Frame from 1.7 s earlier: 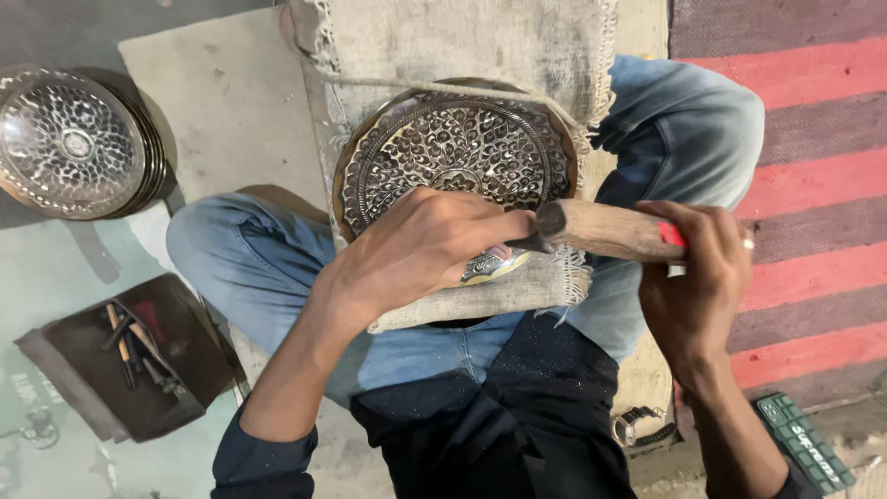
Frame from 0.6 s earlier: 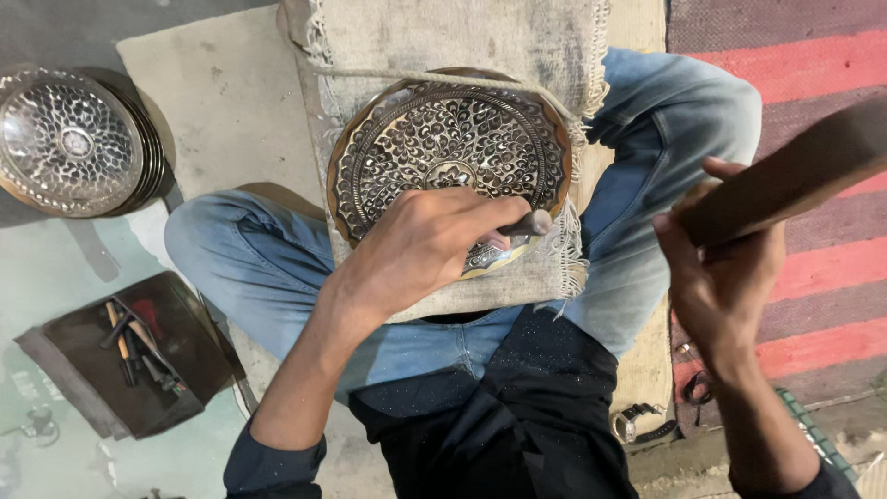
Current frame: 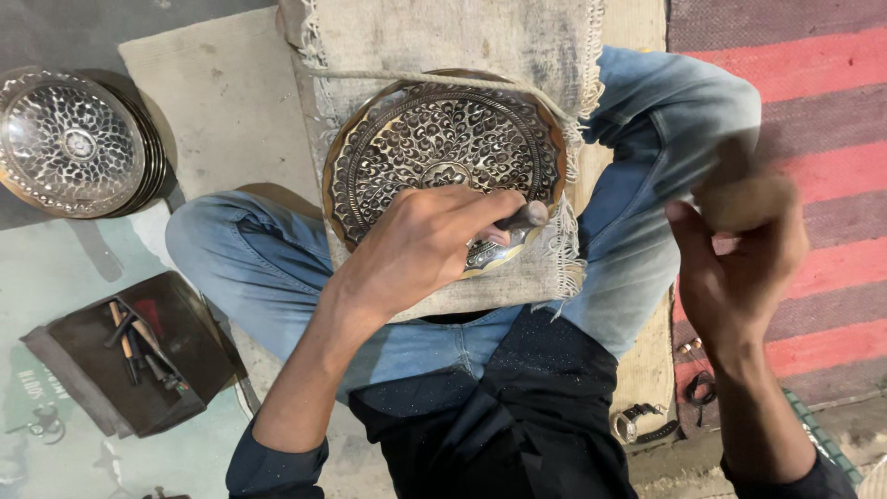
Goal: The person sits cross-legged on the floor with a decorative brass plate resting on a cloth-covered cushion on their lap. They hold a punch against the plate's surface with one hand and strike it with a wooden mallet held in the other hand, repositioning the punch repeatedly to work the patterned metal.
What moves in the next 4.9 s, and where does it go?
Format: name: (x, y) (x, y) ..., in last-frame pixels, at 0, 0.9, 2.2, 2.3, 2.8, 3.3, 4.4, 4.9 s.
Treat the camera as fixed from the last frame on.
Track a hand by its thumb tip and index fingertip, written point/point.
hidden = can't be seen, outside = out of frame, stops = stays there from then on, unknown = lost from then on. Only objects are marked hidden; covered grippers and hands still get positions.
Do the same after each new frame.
wooden mallet with red tape: (741, 194) (637, 208) (758, 125) (702, 154) (635, 156) (649, 147) (624, 164) (622, 157)
metal punch: (517, 220) (517, 222) (497, 205) (496, 209) (485, 210) stops
left hand: (476, 221)/(515, 200) (470, 219)/(514, 205) (478, 214)/(505, 192) (471, 223)/(501, 187) (459, 231)/(484, 188) (471, 215)/(482, 190) (459, 221)/(480, 200) (454, 230)/(478, 187)
right hand: (671, 204)/(713, 201) (665, 214)/(664, 185) (680, 192)/(736, 139) (690, 188)/(751, 118) (725, 149)/(712, 120) (728, 136)/(729, 97) (712, 159)/(673, 121) (697, 176)/(687, 149)

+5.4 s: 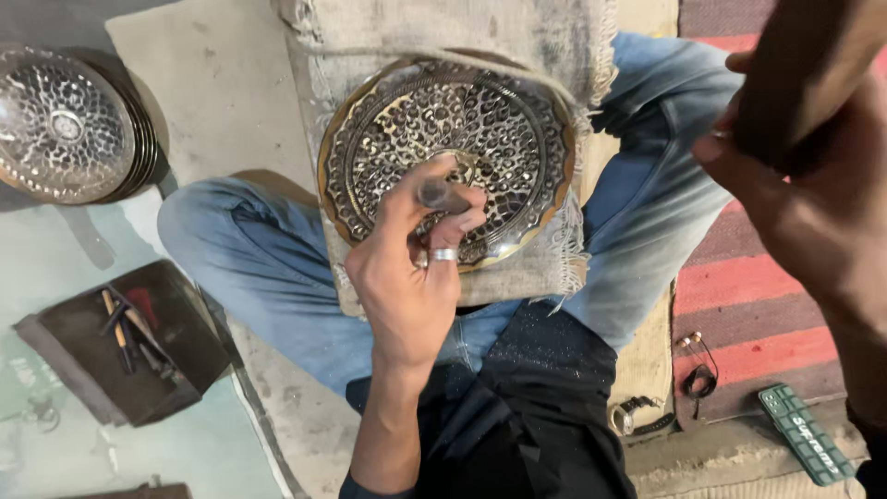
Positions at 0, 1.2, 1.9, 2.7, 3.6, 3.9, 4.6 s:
wooden mallet with red tape: (804, 72) (716, 73) (656, 90) (651, 99) (734, 56) (802, 47) (650, 105)
metal punch: (445, 198) (459, 200) (474, 197) (476, 197) (477, 196) (445, 200) (463, 197)
left hand: (450, 217)/(444, 167) (461, 209)/(464, 183) (457, 218)/(468, 176) (455, 228)/(468, 176) (455, 224)/(466, 173) (457, 202)/(451, 186) (452, 219)/(461, 182)
right hand: (697, 142)/(734, 107) (740, 104)/(746, 69) (717, 73)/(681, 41) (708, 108)/(666, 73) (686, 121)/(696, 63) (726, 108)/(738, 92) (689, 85)/(693, 54)

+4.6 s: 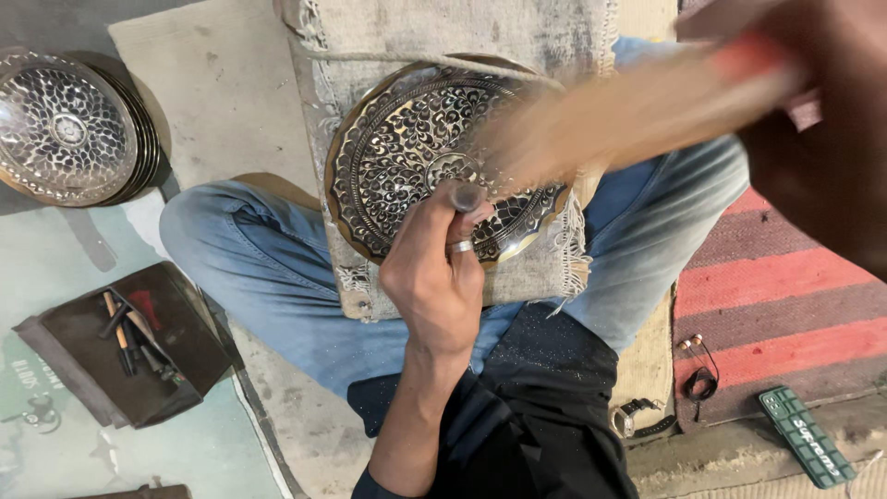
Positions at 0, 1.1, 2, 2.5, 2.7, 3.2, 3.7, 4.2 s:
wooden mallet with red tape: (651, 108) (601, 122) (648, 69) (638, 107) (639, 104) (595, 134) (834, 48) (701, 96)
metal punch: (464, 200) (460, 200) (464, 196) (463, 197) (465, 198) (468, 198) (467, 181) (491, 185)
left hand: (453, 221)/(462, 184) (454, 220)/(456, 183) (456, 224)/(459, 181) (451, 220)/(460, 183) (454, 215)/(460, 183) (463, 226)/(462, 179) (465, 193)/(471, 164) (460, 206)/(483, 158)
right hand: (690, 88)/(695, 58) (715, 62)/(669, 30) (683, 79)/(653, 59) (722, 89)/(699, 52) (724, 91)/(703, 61) (704, 99)/(674, 67) (754, 134)/(782, 92) (739, 104)/(758, 53)

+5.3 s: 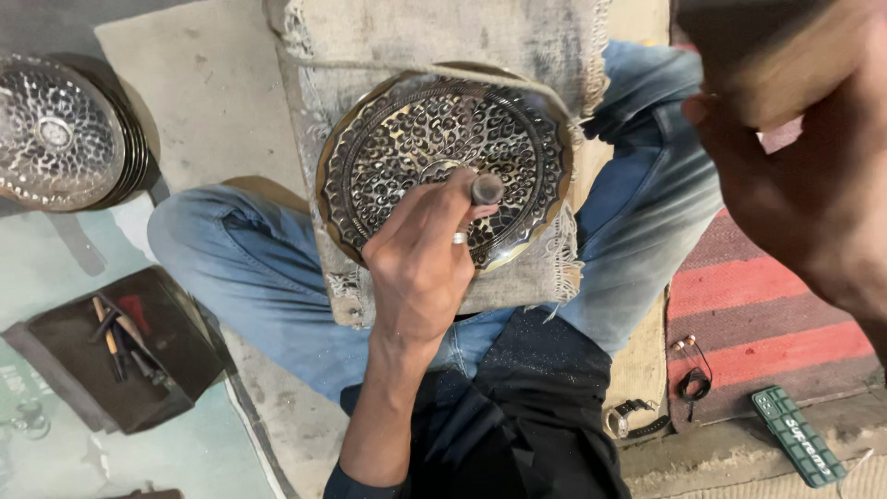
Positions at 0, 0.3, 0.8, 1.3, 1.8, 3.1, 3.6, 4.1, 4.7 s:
wooden mallet with red tape: (769, 49) (626, 124) (649, 113) (736, 63) (603, 138) (830, 86) (782, 89) (804, 58) (675, 106)
metal punch: (484, 193) (483, 195) (487, 192) (488, 191) (491, 194) (497, 186) (495, 185) (501, 186) (503, 187)
left hand: (467, 197)/(472, 168) (459, 198)/(468, 171) (460, 200)/(474, 173) (458, 204)/(474, 164) (450, 208)/(476, 175) (453, 195)/(483, 158) (452, 194)/(483, 152) (457, 193)/(485, 157) (462, 193)/(485, 158)
right hand: (702, 118)/(714, 94) (722, 111)/(700, 78) (708, 106)/(674, 70) (681, 109)/(693, 80) (693, 118)/(692, 93) (731, 109)/(764, 92) (747, 101)/(764, 78) (715, 97)/(726, 89) (720, 90)/(712, 88)

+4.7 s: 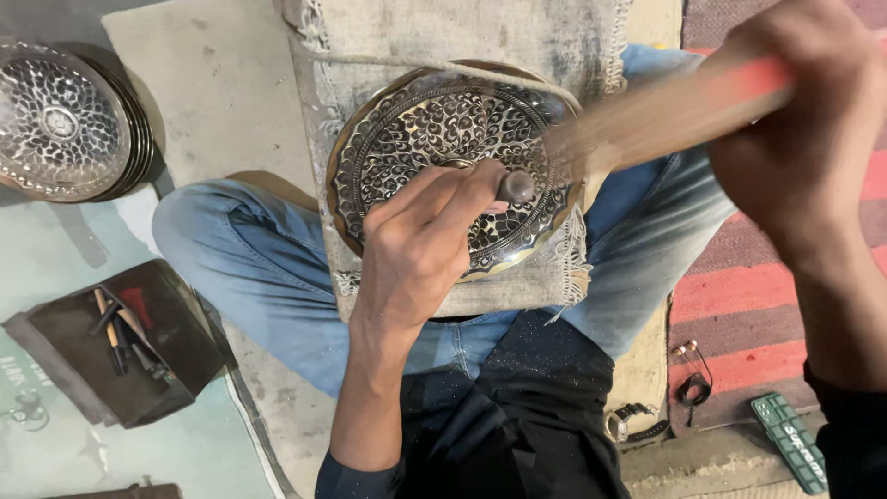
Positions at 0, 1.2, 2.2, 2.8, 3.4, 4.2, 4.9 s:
wooden mallet with red tape: (686, 111) (822, 93) (641, 47) (528, 147) (538, 112) (537, 104) (544, 103)
metal punch: (511, 189) (363, 205) (412, 226) hidden hidden hidden (427, 213)
left hand: (470, 193)/(495, 159) (402, 213)/(363, 188) (437, 214)/(419, 208) (432, 226)/(420, 220) (441, 209)/(436, 198) (433, 226)/(438, 200) (432, 237)/(437, 202)
right hand: (732, 96)/(725, 93) (780, 103)/(814, 57) (682, 47)/outside (628, 63)/(586, 13) (614, 62)/outside (649, 56)/outside (706, 23)/outside

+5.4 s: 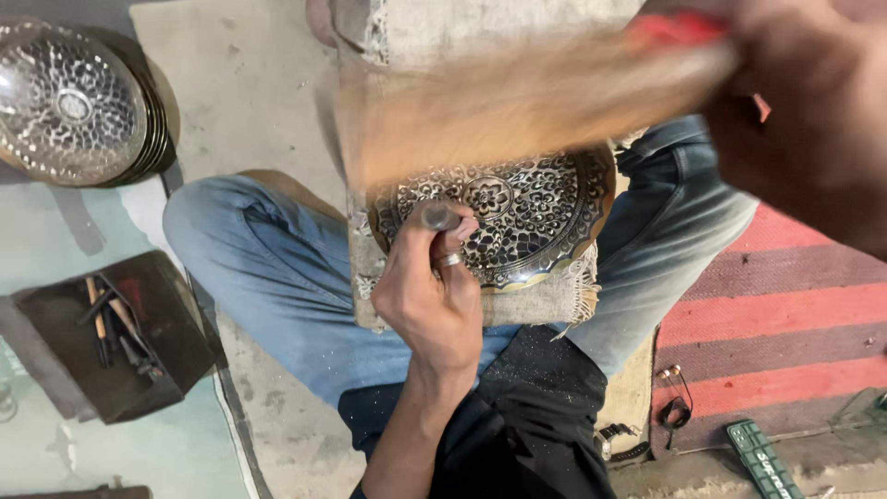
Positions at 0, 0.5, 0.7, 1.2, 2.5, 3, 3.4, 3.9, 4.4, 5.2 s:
wooden mallet with red tape: (554, 104) (564, 139) (584, 120) (796, 249) (656, 237) (660, 239) (640, 243) (757, 219) (724, 248) (770, 219)
metal punch: (441, 219) (446, 223) (430, 217) (503, 207) (542, 231) (541, 234) (538, 236) (555, 237) (554, 238) (527, 231)
left hand: (440, 241)/(448, 205) (446, 255)/(454, 212) (444, 232)/(455, 210) (512, 230)/(529, 200) (503, 229)/(546, 210) (493, 219)/(543, 216) (496, 218)/(546, 215) (493, 217)/(548, 217) (503, 227)/(553, 220) (483, 222)/(542, 221)
right hand: (688, 78)/(649, 25) (716, 83)/(661, 54) (715, 92)/(687, 60) (701, 257)/(737, 226) (657, 239)/(683, 212) (648, 242)/(670, 223) (656, 246)/(674, 223) (641, 254)/(689, 224) (663, 236)/(700, 238) (661, 260)/(701, 228)

